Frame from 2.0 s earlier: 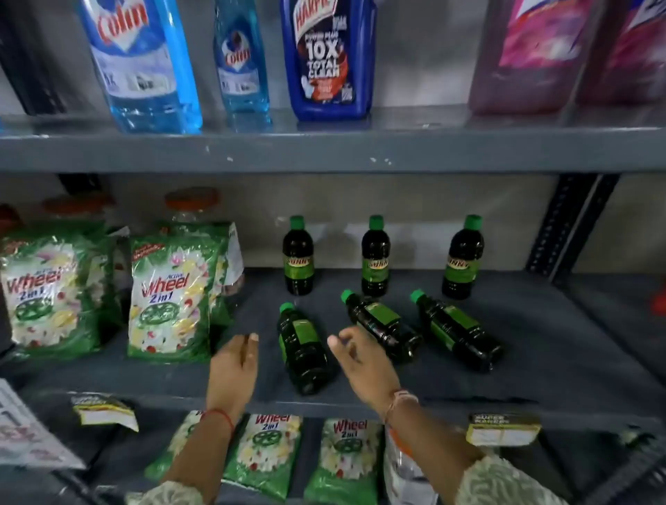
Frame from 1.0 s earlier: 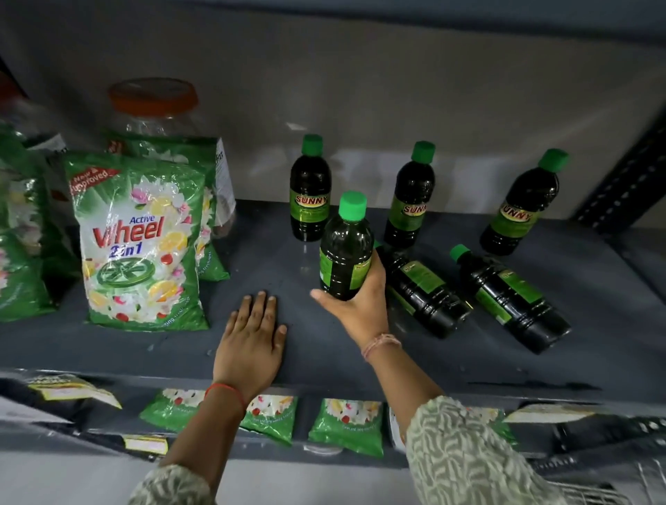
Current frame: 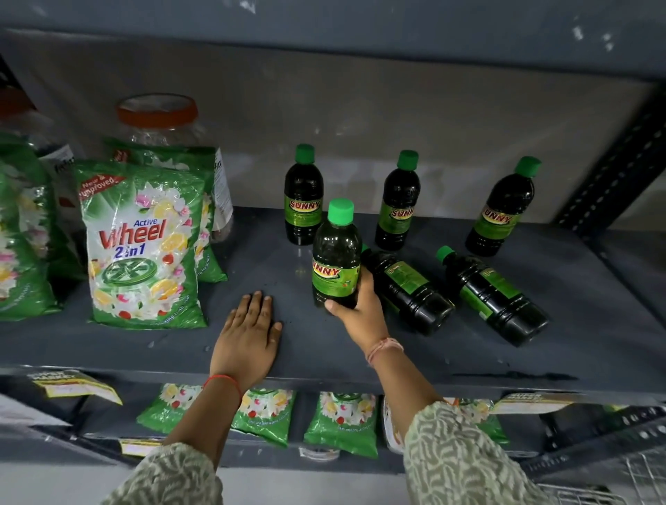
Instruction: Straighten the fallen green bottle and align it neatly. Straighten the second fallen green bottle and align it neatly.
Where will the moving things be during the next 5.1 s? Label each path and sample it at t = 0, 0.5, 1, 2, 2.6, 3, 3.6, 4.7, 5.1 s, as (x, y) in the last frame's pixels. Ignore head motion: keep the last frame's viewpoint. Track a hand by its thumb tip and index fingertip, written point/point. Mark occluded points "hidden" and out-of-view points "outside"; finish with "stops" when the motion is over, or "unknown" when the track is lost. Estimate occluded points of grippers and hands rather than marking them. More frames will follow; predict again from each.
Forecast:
dark green Sunny bottle: (336, 260) (337, 260) (336, 259) (338, 319) stops
dark green Sunny bottle: (407, 289) (407, 289) (407, 289) (398, 290) (405, 255) (406, 254) (402, 262) (404, 272) (414, 317)
left hand: (277, 322)/(266, 291) (276, 318)/(266, 289) (277, 316)/(266, 288) (290, 316)/(274, 287) (288, 315)/(276, 284) (287, 316)/(277, 286) (288, 317)/(277, 286) (289, 317)/(278, 287) (287, 323)/(277, 291)
right hand: (325, 303)/(346, 265) (329, 304)/(349, 268) (319, 304)/(344, 270) (384, 285)/(424, 257) (371, 284)/(421, 263) (379, 293)/(417, 260) (403, 309)/(407, 277) (385, 323)/(407, 286) (406, 363)/(444, 309)

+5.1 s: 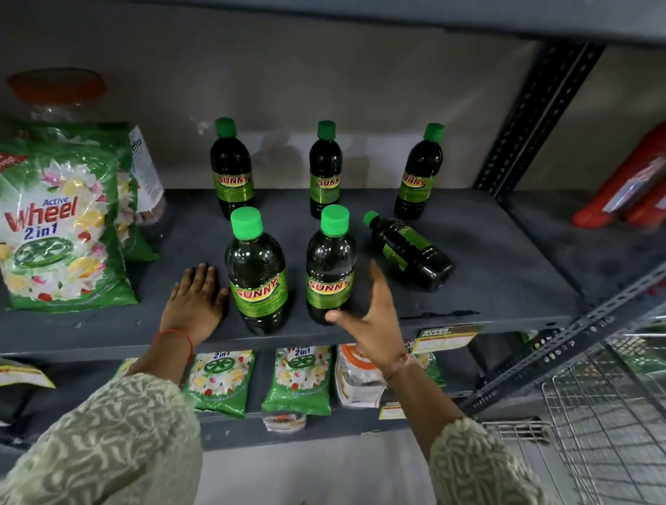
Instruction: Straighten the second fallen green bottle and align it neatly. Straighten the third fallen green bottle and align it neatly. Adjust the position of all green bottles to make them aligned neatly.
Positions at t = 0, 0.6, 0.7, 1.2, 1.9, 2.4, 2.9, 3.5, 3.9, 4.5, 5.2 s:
dark green Sunny bottle: (331, 271) (331, 271) (331, 271) (331, 271) (331, 271) (331, 271) (331, 271) (331, 271) (331, 271) (357, 268) (382, 271)
dark green Sunny bottle: (410, 251) (393, 214) (392, 218) (393, 215) (390, 221) (389, 217) (389, 217) (395, 266) (395, 267) (470, 267) (494, 269)
left hand: (224, 292)/(213, 264) (225, 291)/(215, 263) (225, 292)/(213, 263) (225, 290)/(215, 262) (224, 290)/(215, 263) (224, 290)/(215, 262) (225, 290)/(215, 265) (225, 290)/(214, 265) (306, 344)/(283, 327) (375, 311)/(341, 297) (386, 326)/(318, 311)
right hand: (323, 308)/(361, 261) (370, 237)/(399, 220) (363, 243)/(397, 215) (353, 246)/(413, 225) (386, 266)/(392, 238) (367, 266)/(416, 226) (366, 254)/(400, 242) (369, 305)/(398, 292) (361, 314)/(416, 277) (436, 311)/(474, 287) (433, 346)/(481, 307)

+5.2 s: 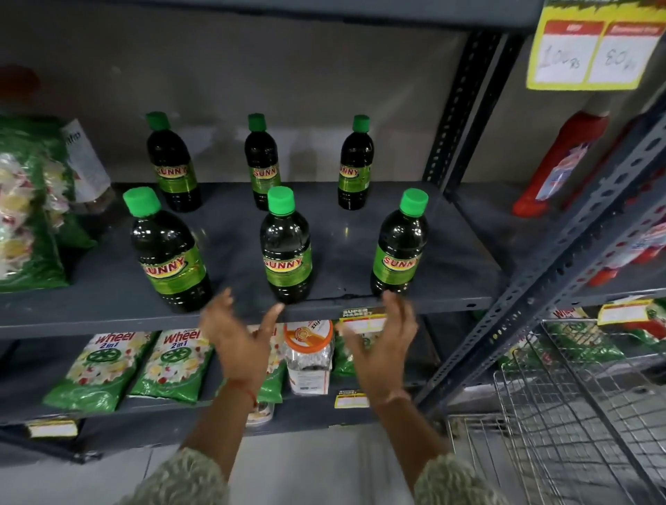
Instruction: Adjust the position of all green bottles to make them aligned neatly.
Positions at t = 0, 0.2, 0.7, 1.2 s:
dark green Sunny bottle: (169, 254) (169, 254) (146, 257) (148, 258)
dark green Sunny bottle: (285, 250) (285, 250) (273, 252) (269, 254)
left hand: (285, 300)/(232, 291) (217, 301)/(138, 288) (179, 303)/(148, 286) (178, 307)/(137, 287)
right hand: (335, 321)/(384, 284) (270, 312)/(317, 262) (264, 303)/(293, 277) (255, 304)/(286, 279)

